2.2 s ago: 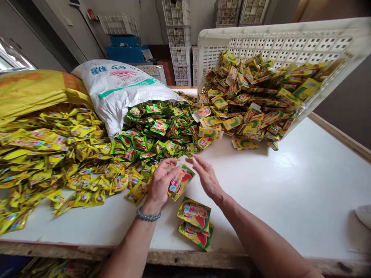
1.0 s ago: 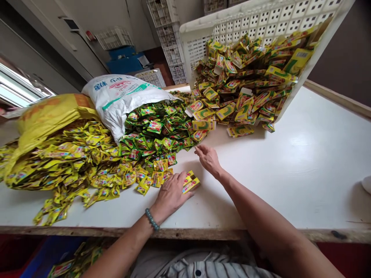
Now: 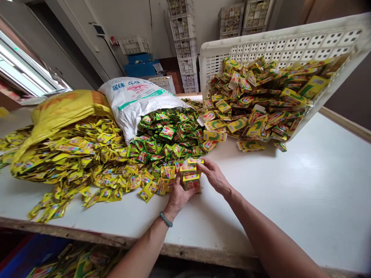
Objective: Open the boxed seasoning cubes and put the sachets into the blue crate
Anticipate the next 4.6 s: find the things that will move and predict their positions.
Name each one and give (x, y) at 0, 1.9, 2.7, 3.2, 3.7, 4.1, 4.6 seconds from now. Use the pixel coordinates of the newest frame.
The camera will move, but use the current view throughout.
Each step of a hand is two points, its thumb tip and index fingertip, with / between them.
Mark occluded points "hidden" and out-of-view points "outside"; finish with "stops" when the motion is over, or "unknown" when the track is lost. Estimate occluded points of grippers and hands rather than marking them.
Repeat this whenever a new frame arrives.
left hand: (200, 186)/(189, 169) (205, 185)/(197, 174) (58, 272)/outside outside/(112, 265) outside/(88, 264) outside outside
right hand: (197, 163)/(194, 164) (187, 175)/(187, 161) (195, 176)/(197, 165) unknown

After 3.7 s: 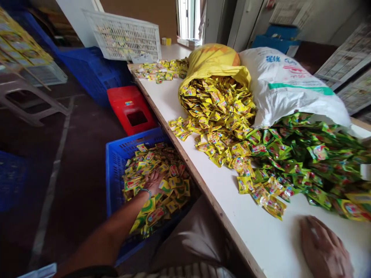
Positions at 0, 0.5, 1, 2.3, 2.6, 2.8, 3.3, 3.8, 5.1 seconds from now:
yellow-green seasoning box: hidden hidden hidden hidden hidden (357, 197) (282, 223) (248, 188) (254, 202)
yellow sachet: hidden hidden hidden hidden hidden hidden hidden (274, 191) (273, 199)
left hand: (167, 190)/(166, 174) outside/(197, 245) outside unknown
right hand: (304, 230)/(304, 214) (306, 225)/(303, 216) (311, 229)/(303, 221) (302, 232)/(297, 221) outside (361, 209)/(367, 200) (308, 239)/(298, 222) (276, 192)/(285, 200) (274, 201)/(282, 212)

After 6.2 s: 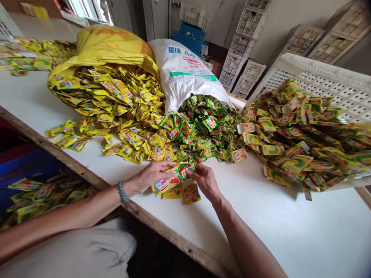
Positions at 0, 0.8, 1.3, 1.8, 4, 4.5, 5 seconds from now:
yellow-green seasoning box: (239, 155) (239, 155) (239, 155) (239, 155) (239, 155) (227, 165) (207, 181)
left hand: (178, 174)/(179, 166) (179, 177)/(182, 165) (182, 175)/(183, 167) (178, 165)/(175, 161) unknown
right hand: (185, 170)/(193, 174) (185, 167)/(188, 175) (179, 167)/(176, 172) (179, 172)/(176, 173) (181, 173)/(180, 163) (238, 151)/(236, 149) unknown

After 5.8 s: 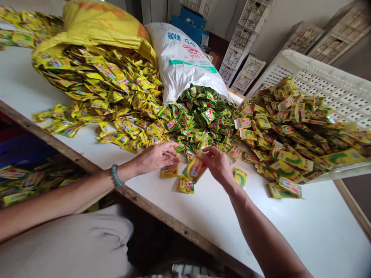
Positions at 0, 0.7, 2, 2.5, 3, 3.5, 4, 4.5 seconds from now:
yellow-green seasoning box: (196, 168) (162, 166) (161, 172) (165, 178) (168, 177) (167, 176) (169, 172) (166, 173)
yellow sachet: (186, 185) (186, 185) (185, 185) (188, 172) (186, 169) hidden hidden hidden
left hand: (181, 161)/(180, 150) (170, 165)/(170, 158) (173, 168)/(171, 163) (177, 175)/(177, 169) (182, 174)/(181, 169) (182, 171)/(180, 165) (183, 164)/(181, 155) (179, 160)/(173, 153)
right hand: (197, 156)/(199, 154) (196, 166)/(191, 161) (188, 182)/(192, 175) (187, 170)/(190, 171) (186, 169)/(189, 168) (184, 170)/(181, 170) (183, 168)/(177, 169) (182, 169)/(179, 160)

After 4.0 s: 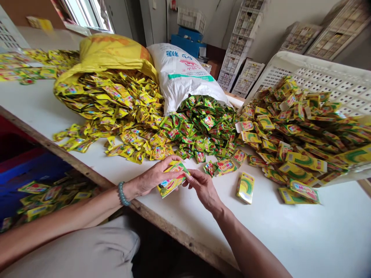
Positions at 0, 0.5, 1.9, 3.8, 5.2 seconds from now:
yellow-green seasoning box: (246, 188) (246, 188) (246, 188) (214, 223) (185, 199)
yellow sachet: hidden hidden hidden (175, 174) (214, 181)
left hand: (184, 172)/(182, 162) (180, 168)/(175, 161) (180, 171)/(177, 166) (199, 217)/(196, 186) (182, 188)/(179, 180)
right hand: (185, 176)/(179, 177) (183, 177)/(181, 168) (181, 184)/(174, 175) (204, 215)/(199, 195) (210, 180)/(211, 175)

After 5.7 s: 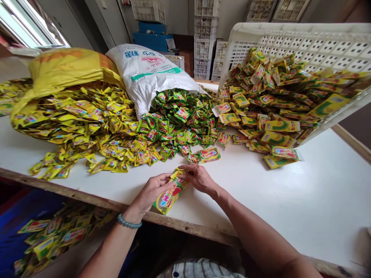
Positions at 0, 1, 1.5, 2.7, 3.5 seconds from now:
yellow-green seasoning box: (168, 196) (169, 184) (169, 192) (167, 194) (162, 197)
left hand: (178, 183)/(179, 176) (178, 172)/(176, 169) (182, 181)/(182, 174) (181, 186)/(180, 177) (173, 187)/(167, 181)
right hand: (179, 175)/(178, 171) (193, 159)/(190, 158) (179, 174)/(175, 172) (181, 182)/(174, 167) (174, 181)/(175, 176)

